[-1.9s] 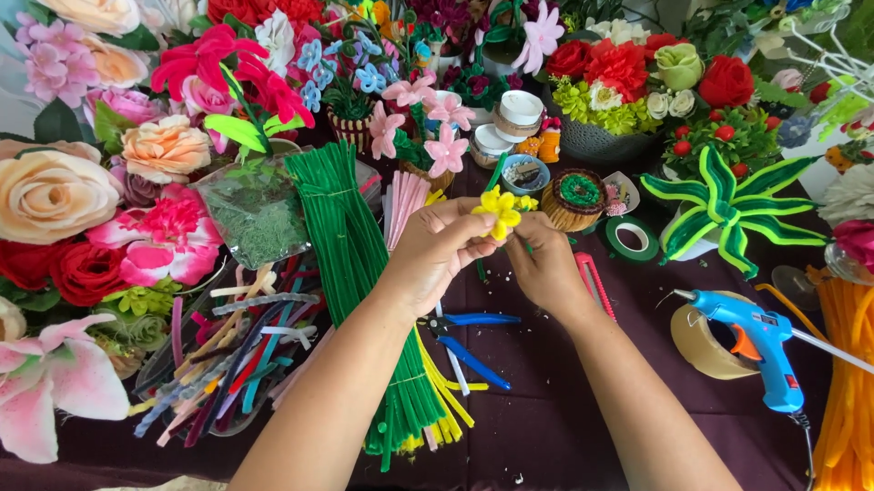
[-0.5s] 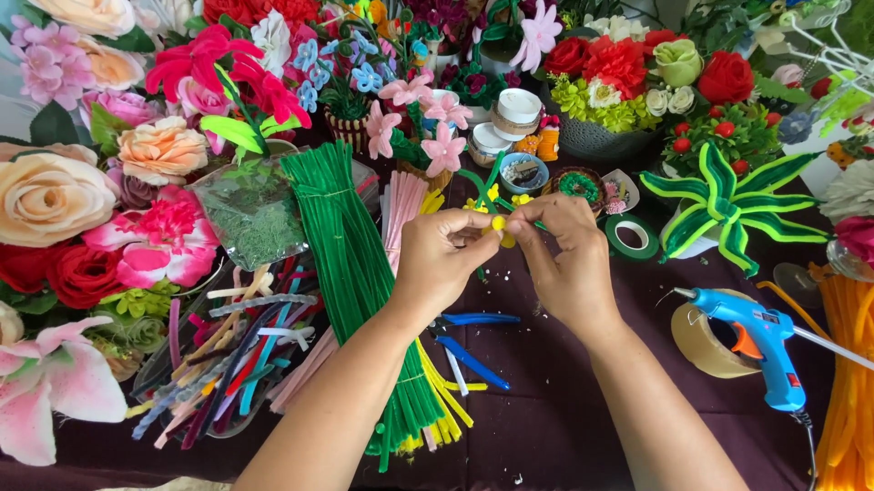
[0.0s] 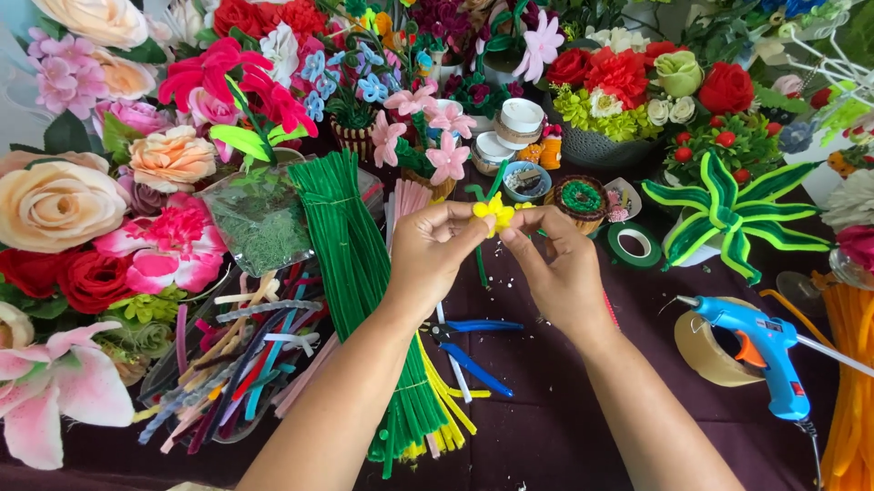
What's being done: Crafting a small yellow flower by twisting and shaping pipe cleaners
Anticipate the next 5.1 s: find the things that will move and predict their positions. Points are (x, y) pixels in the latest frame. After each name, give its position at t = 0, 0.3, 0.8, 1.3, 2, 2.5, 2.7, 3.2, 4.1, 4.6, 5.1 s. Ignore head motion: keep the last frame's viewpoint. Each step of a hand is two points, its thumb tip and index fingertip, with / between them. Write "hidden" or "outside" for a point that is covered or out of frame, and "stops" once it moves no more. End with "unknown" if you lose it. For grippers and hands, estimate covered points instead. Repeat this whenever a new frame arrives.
yellow pipe-cleaner flower with green stem: (493, 214) (498, 217) (499, 223) (496, 216) (499, 223) (498, 215) (497, 216) (497, 213) (491, 213) (509, 223) (509, 227)
left hand: (496, 221)/(496, 208) (501, 230)/(498, 204) (501, 233)/(499, 215) (495, 224)/(492, 205) (502, 234)/(498, 213) (493, 224)/(496, 205) (498, 229)/(496, 208) (497, 225)/(492, 207) (489, 221)/(493, 207) (519, 242)/(516, 215) (512, 237)/(503, 231)
right hand: (505, 231)/(508, 228) (513, 220)/(512, 226) (516, 225)/(510, 233) (508, 228)/(507, 235) (520, 221)/(514, 220) (514, 222)/(510, 228) (516, 222)/(511, 227) (508, 229)/(506, 230) (518, 227)/(512, 199) (504, 242)/(491, 230) (504, 260)/(520, 188)

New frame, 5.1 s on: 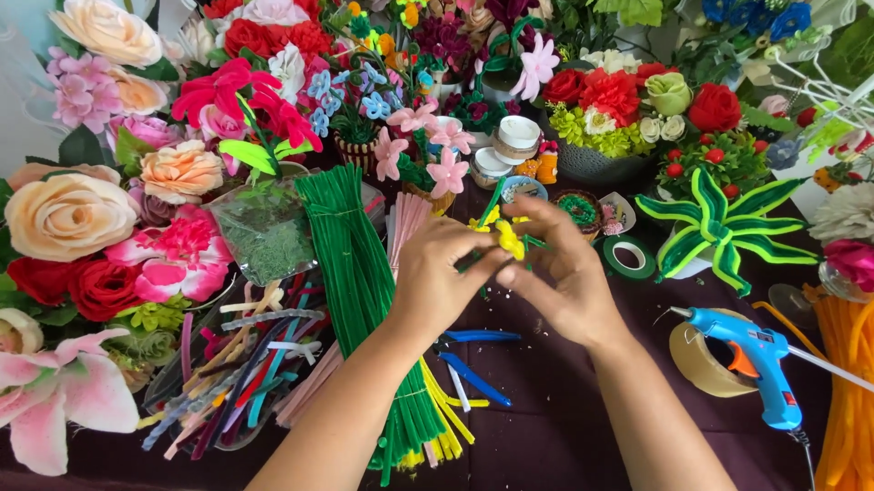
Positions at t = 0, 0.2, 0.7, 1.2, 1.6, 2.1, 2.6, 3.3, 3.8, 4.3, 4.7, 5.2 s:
yellow pipe-cleaner flower with green stem: (505, 239) (516, 261) (509, 280) (521, 291) (517, 285) (520, 259) (518, 252) (518, 266) (516, 259) (505, 258) (509, 255) (514, 267)
left hand: (508, 249)/(500, 243) (512, 268)/(507, 263) (502, 289)/(504, 292) (514, 296)/(513, 305) (503, 286)/(509, 290) (510, 261)/(511, 259) (499, 251)/(502, 250) (501, 253)/(505, 259) (501, 256)/(507, 254) (488, 251)/(493, 259) (499, 252)/(497, 254) (503, 263)/(500, 263)
right hand: (501, 271)/(516, 201) (497, 285)/(490, 249) (498, 300)/(488, 269) (504, 316)/(497, 283) (511, 304)/(497, 270) (501, 278)/(505, 236) (495, 265)/(506, 227) (490, 279)/(490, 242) (529, 243)/(520, 247) (522, 249)/(517, 260) (523, 242)/(518, 255) (522, 241)/(514, 254)

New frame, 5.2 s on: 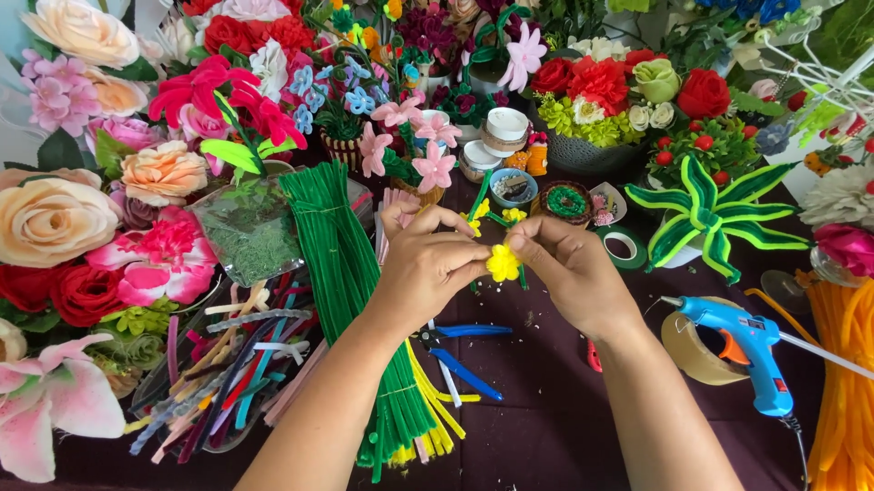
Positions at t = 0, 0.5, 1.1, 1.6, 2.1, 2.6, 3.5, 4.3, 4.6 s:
yellow pipe-cleaner flower with green stem: (503, 262) (502, 258) (504, 296) (490, 238) (487, 233) (493, 230) (498, 243) (499, 233) (486, 240)
left hand: (491, 258)/(489, 258) (492, 254)/(485, 255) (494, 294)/(487, 293) (486, 246)/(471, 256) (484, 243)/(479, 256) (492, 245)/(486, 248) (495, 251)/(486, 253) (470, 233)/(482, 197) (489, 247)/(494, 226)
right hand: (509, 235)/(502, 249) (515, 234)/(507, 249) (500, 278)/(498, 277) (494, 268)/(516, 223) (494, 243)/(497, 240) (505, 239)/(505, 239) (513, 249)/(510, 247) (518, 231)/(510, 240) (498, 232)/(498, 238)

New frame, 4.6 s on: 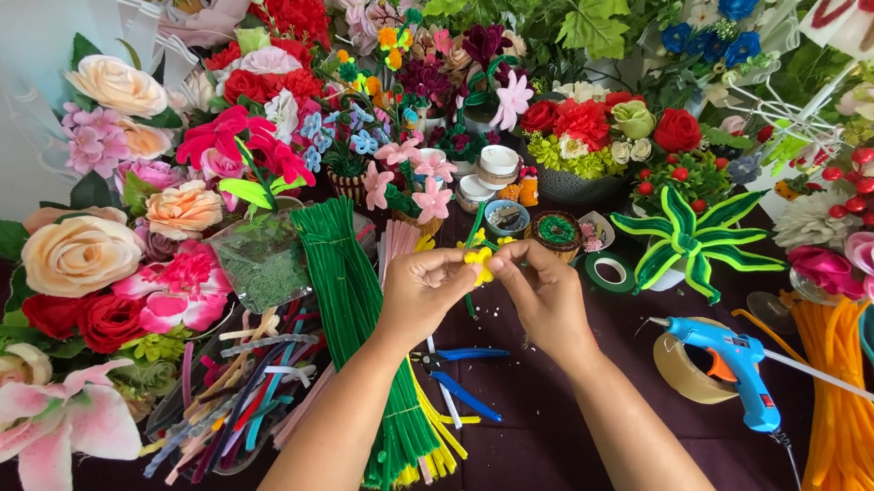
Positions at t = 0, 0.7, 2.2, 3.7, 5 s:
yellow pipe-cleaner flower with green stem: (479, 265) (484, 273) (490, 260) (494, 258) (404, 195)
left hand: (482, 271)/(486, 251) (486, 276)/(488, 265) (492, 273)/(490, 245) (483, 270)/(487, 245) (414, 214)/(413, 209)
right hand: (491, 257)/(490, 262) (498, 257)/(494, 261) (508, 251)/(499, 256) (510, 260)/(512, 230) (441, 284)/(430, 283)

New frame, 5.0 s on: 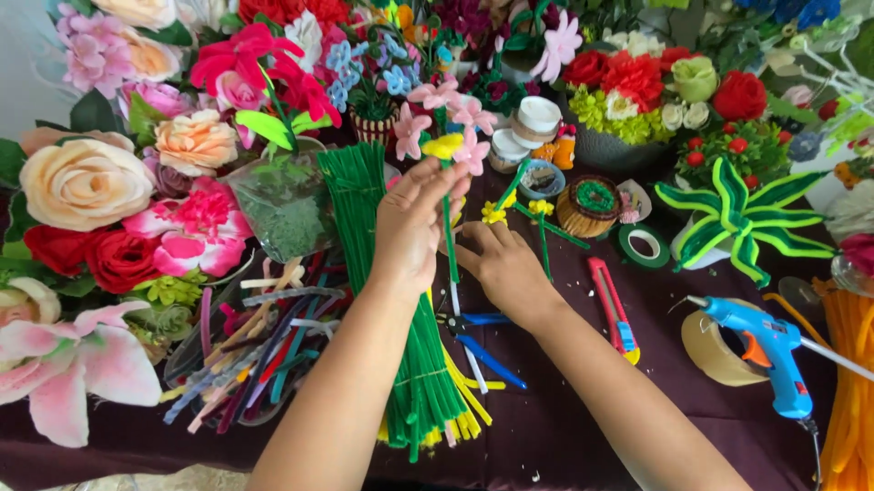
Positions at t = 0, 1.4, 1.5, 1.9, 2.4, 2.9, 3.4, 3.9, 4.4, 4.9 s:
yellow pipe-cleaner flower with green stem: (442, 150) (570, 286) stops
white pipe cleaner: (466, 341) (499, 272) (499, 301) (491, 288) (496, 292) (486, 286) stops
left hand: (452, 172)/(451, 166) (514, 226)/(523, 222) (528, 251)/(537, 233) (516, 241)/(528, 231) (517, 256)/(529, 250) (513, 249)/(522, 244) (512, 253)/(522, 251) stops
right hand: (467, 251)/(455, 249) (595, 219)/(567, 216) (566, 225)/(551, 224) (576, 216)/(571, 204) (571, 217)/(566, 222) (574, 218)/(572, 209) (551, 229)/(544, 228) (559, 226)/(554, 224) (573, 217)/(572, 225) (543, 234)/(543, 235)

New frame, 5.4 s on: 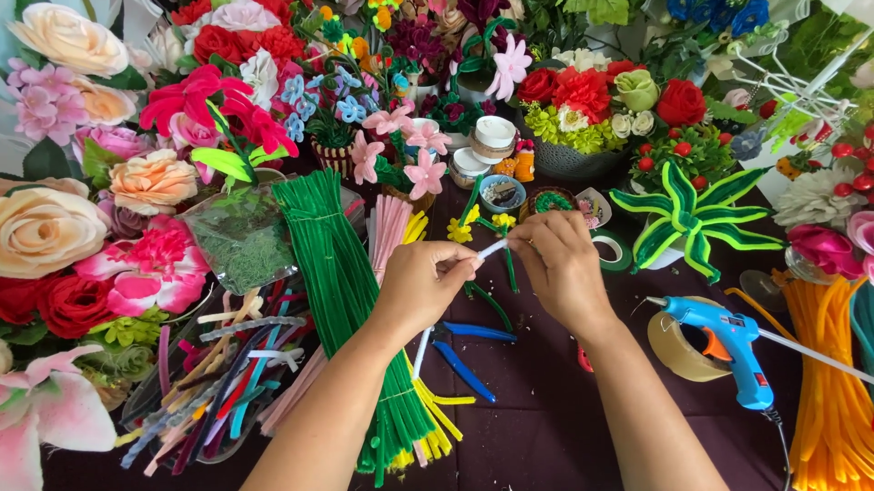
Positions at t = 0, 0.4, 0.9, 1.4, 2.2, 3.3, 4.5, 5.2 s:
white pipe cleaner: (440, 304) (445, 300) (446, 303) (440, 303) (448, 307) (441, 281) (445, 312) (445, 312)
blue-handled wire cutters: (462, 348) (462, 348) (462, 348) (462, 348) (462, 348) (492, 263) (468, 282) (461, 288)
left hand: (471, 263)/(482, 261) (472, 264)/(484, 261) (478, 263)/(489, 262) (472, 264)/(482, 261) (479, 264)/(491, 263) (458, 233)/(464, 223) (446, 240)/(450, 233) (437, 234)/(436, 232)
right hand: (511, 237)/(510, 237) (528, 223)/(519, 223) (507, 243)/(501, 242) (503, 243)/(503, 242) (508, 246)/(502, 253) (485, 284)/(481, 245) (464, 288)/(470, 270) (453, 303)/(466, 279)

